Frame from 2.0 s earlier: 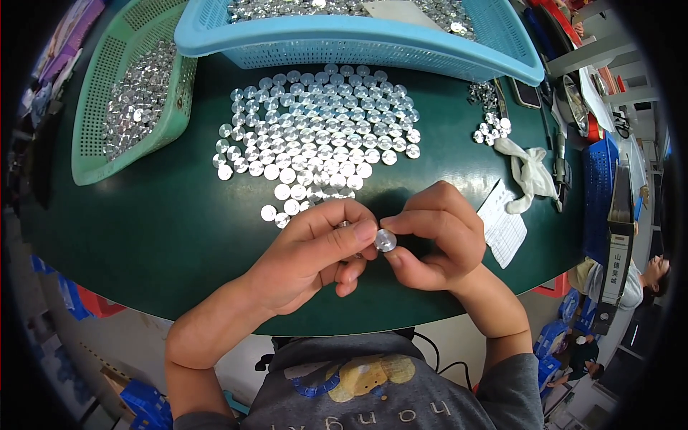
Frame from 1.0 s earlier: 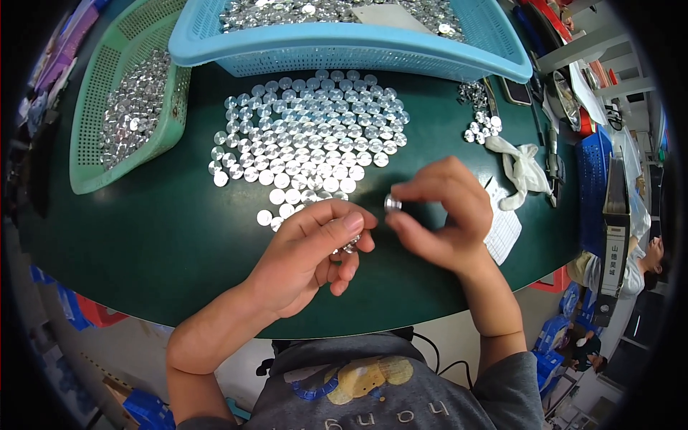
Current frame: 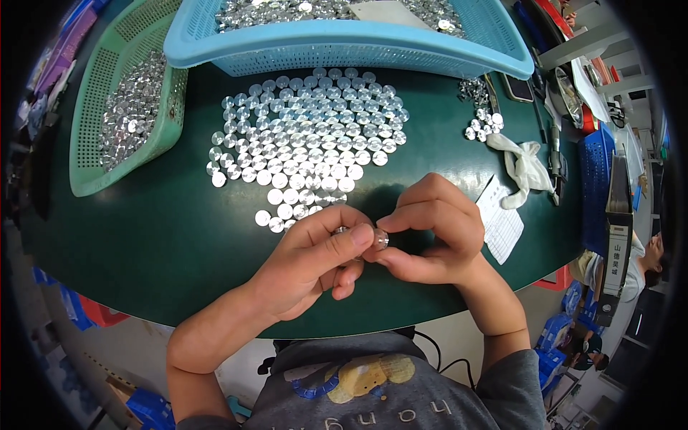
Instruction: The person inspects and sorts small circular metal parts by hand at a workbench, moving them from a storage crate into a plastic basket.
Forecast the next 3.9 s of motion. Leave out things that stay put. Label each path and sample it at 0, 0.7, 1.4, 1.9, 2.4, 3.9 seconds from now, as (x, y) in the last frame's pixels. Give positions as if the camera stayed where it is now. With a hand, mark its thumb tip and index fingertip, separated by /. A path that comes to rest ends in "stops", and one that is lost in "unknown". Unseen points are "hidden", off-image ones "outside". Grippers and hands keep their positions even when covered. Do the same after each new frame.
round silver metal part: (399, 138) (399, 138) (402, 149) (378, 232) (378, 235) hidden
handful of silver metal parts: (341, 231) (355, 253) (348, 249) (358, 254) hidden hidden
left hand: (357, 226)/(371, 239) (359, 225)/(370, 240) (350, 222)/(368, 227) (355, 224)/(380, 231) (360, 228)/(381, 235) (149, 119)/(133, 106)
right hand: (376, 250)/(389, 224) (378, 251)/(390, 225) (406, 159)/(412, 142) (375, 243)/(391, 219) (374, 249)/(392, 221) (399, 193)/(396, 188)

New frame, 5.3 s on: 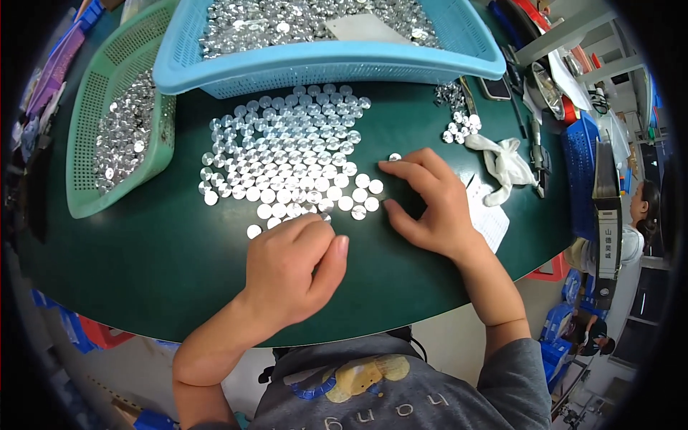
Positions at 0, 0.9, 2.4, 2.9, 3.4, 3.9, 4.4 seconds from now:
round silver metal part: (394, 158) (376, 223) (371, 253) (364, 256) hidden hidden hidden
round silver metal part: hidden hidden (370, 199) (370, 199) (370, 199) (363, 244) (365, 249)
left hand: (338, 245)/(325, 253) (348, 252)/(361, 254) (351, 248)/(362, 254) (349, 244)/(355, 252) (324, 232)/(331, 229) (344, 236)/(369, 246) (350, 243)/(363, 252)
right hand: (397, 201)/(389, 171) (378, 230)/(384, 205) (369, 267)/(378, 235) (364, 270)/(371, 238) (379, 214)/(381, 194) (368, 254)/(368, 229) (368, 259)/(372, 230)

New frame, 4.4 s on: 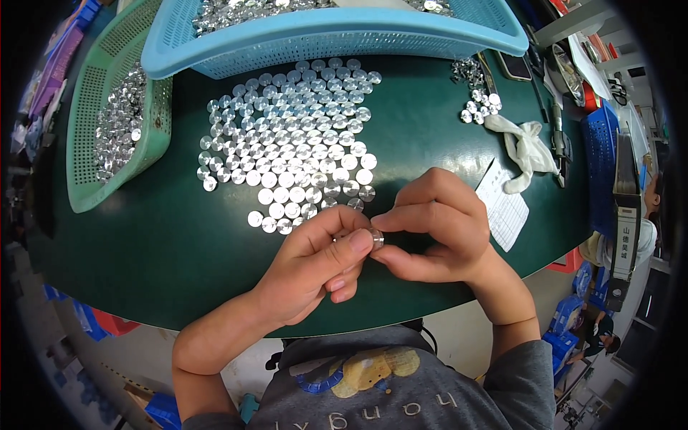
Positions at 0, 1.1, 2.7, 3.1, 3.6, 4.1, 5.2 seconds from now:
round silver metal part: (368, 161) (368, 161) (371, 230) (374, 229) (374, 226) (375, 229) (378, 236)
left hand: (359, 231)/(373, 240) (348, 228)/(352, 229) (353, 226)/(381, 234) (353, 225)/(384, 229) (354, 224)/(383, 226) (359, 233)/(377, 228) (356, 232)/(361, 234)
right hand: (378, 247)/(383, 217) (400, 179)/(399, 157) (372, 243)/(386, 214) (374, 238)/(389, 208) (390, 238)/(390, 228) (380, 233)/(393, 222) (370, 246)/(374, 214)

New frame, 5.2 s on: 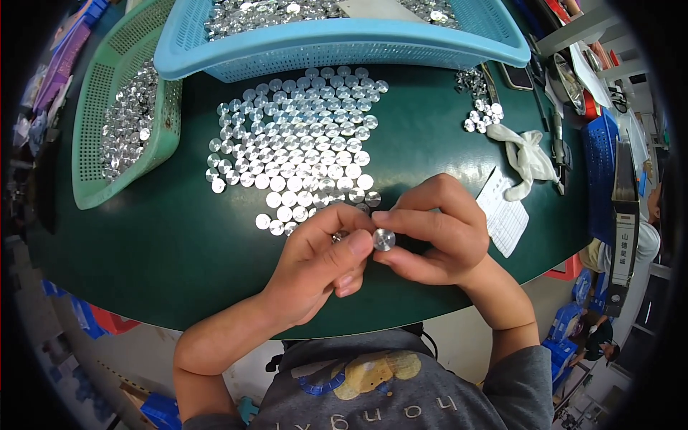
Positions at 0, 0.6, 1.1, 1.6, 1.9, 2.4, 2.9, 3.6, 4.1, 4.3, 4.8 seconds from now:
round silver metal part: (372, 199) (376, 202) (376, 233) (380, 238) (379, 240) hidden hidden hidden hidden hidden hidden
round silver metal part: (363, 209) (363, 209) hidden hidden hidden (361, 209) (375, 236) (376, 238) stops
handful of silver metal parts: (340, 236) hidden hidden hidden hidden (304, 206) (322, 216) (345, 230) stops
left hand: (363, 236)/(367, 237) (331, 209)/(351, 207) (359, 230)/(378, 232) (358, 226)/(370, 239) (355, 223)/(366, 240) (310, 206)/(318, 202) (353, 227)/(375, 228) (358, 227)/(372, 235) (351, 223)/(362, 238) (349, 223)/(363, 237) (357, 226)/(364, 241)
right hand: (376, 249)/(381, 218) (385, 215)/(387, 196) (382, 243)/(384, 213) (380, 248)/(389, 219) (381, 250)/(387, 222) (371, 220)/(379, 204) (379, 244)/(384, 216) (376, 247)/(383, 219) stops

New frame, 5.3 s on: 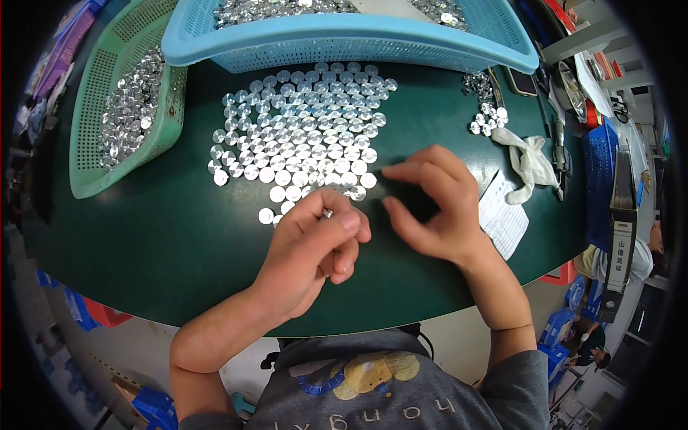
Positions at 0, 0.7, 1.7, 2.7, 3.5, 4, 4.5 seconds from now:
round silver metal part: (368, 181) (380, 224) (383, 232) hidden hidden hidden hidden
round silver metal part: (358, 193) (358, 193) (358, 193) (355, 193) (381, 227) (383, 229) (387, 232)
handful of silver metal parts: (328, 214) (345, 220) (353, 250) (311, 214) (334, 221) (347, 226) (345, 226)
left hand: (351, 216)/(349, 223) (355, 216)/(371, 219) (357, 221)/(374, 233) (309, 189)/(316, 193) (361, 221)/(378, 223) (364, 223)/(381, 228) (363, 224)/(370, 231)
right hand: (390, 209)/(394, 182) (385, 235)/(391, 209) (386, 243)/(392, 216) (377, 212)/(369, 193) (383, 238)/(393, 211) (381, 243)/(394, 212) (388, 243)/(393, 215)

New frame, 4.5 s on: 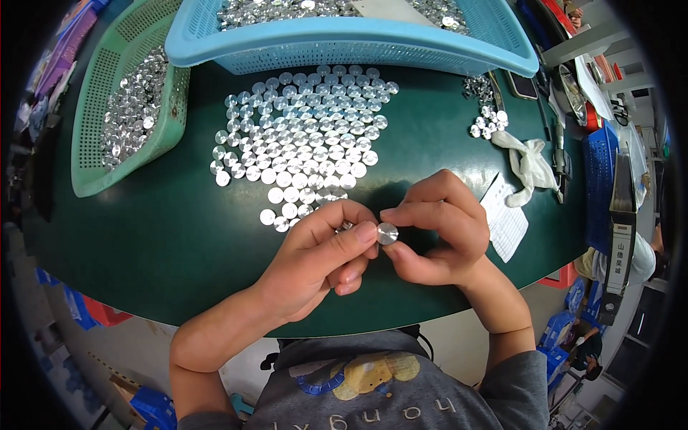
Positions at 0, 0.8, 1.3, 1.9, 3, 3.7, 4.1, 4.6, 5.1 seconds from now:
round silver metal part: (370, 158) (370, 158) (381, 185) (384, 230) (384, 238) (383, 236) hidden hidden hidden
round silver metal part: (358, 170) (358, 170) (358, 170) (358, 170) (358, 170) (358, 170) (358, 173) (368, 197) (378, 229)
handful of silver metal parts: (345, 227) (333, 221) (337, 229) (343, 229) hidden (347, 227) (311, 221) (314, 206) hidden
left hand: (363, 225)/(371, 232) (360, 220)/(360, 225) (345, 219)/(353, 215) (365, 226)/(382, 227) unknown
right hand: (388, 244)/(393, 216) (388, 214)/(386, 181) (389, 196)/(393, 178) unknown

